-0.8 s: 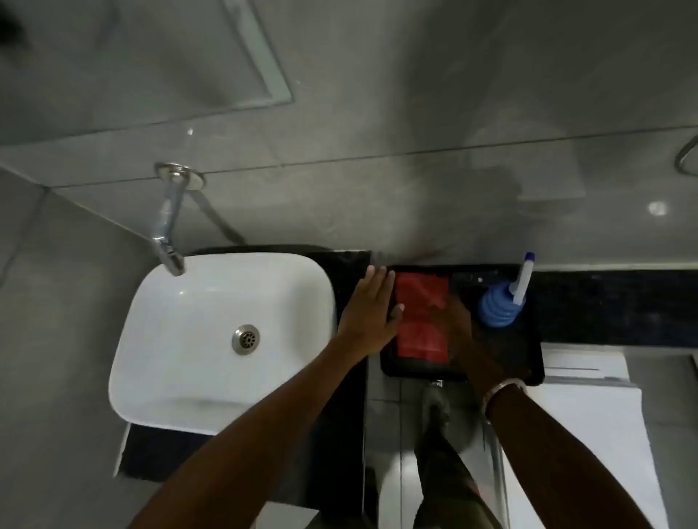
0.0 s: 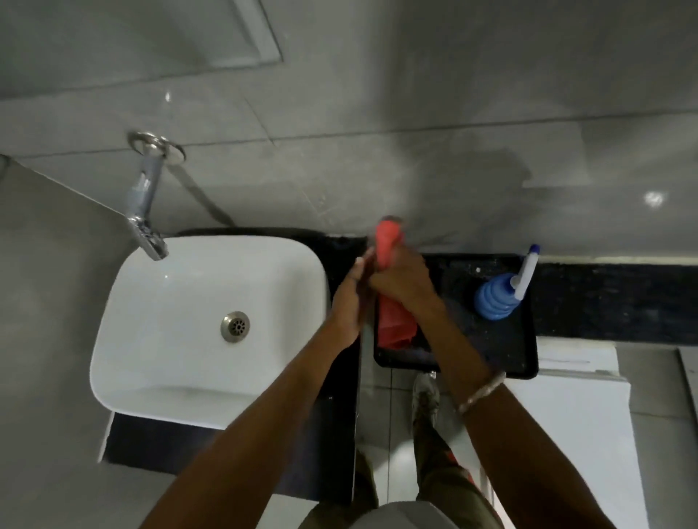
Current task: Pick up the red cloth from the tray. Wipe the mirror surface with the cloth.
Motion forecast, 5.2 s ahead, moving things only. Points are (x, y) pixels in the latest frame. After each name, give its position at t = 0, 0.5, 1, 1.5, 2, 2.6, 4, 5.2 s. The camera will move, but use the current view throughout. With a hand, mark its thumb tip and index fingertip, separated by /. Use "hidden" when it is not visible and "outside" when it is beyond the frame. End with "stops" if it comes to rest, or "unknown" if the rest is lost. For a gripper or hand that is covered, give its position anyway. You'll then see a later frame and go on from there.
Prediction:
red cloth: (392, 286) outside hidden hidden hidden (177, 46) hidden outside
right hand: (372, 276)/(384, 265) outside unknown

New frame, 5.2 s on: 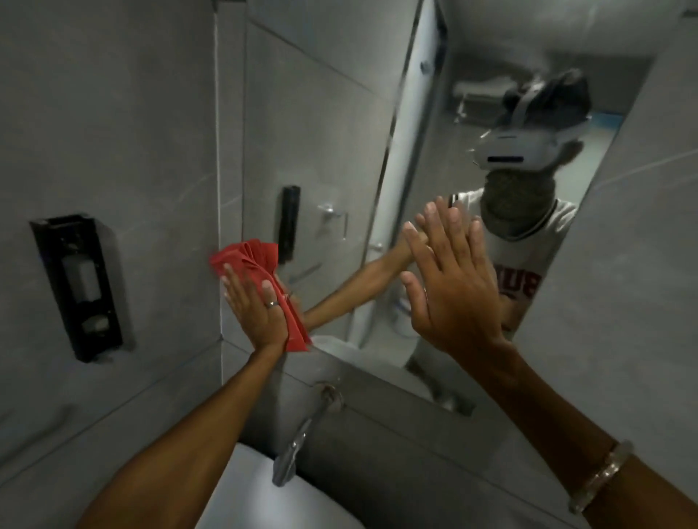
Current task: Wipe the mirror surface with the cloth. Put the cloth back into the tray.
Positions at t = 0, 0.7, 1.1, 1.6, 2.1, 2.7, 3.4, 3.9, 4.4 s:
red cloth: (264, 292) (473, 357) (394, 181) (446, 34) outside (482, 301) (443, 477) outside outside
left hand: (264, 277)/(233, 266) (499, 389)/(509, 349) (419, 154)/(390, 111) outside outside (499, 345)/(540, 306) (420, 468)/(459, 443) outside outside
right hand: (407, 268)/(418, 219) (567, 297)/(589, 237) (590, 231)/(624, 161) (677, 120)/outside outside (632, 252)/(680, 192) (569, 503)/(567, 456) outside outside

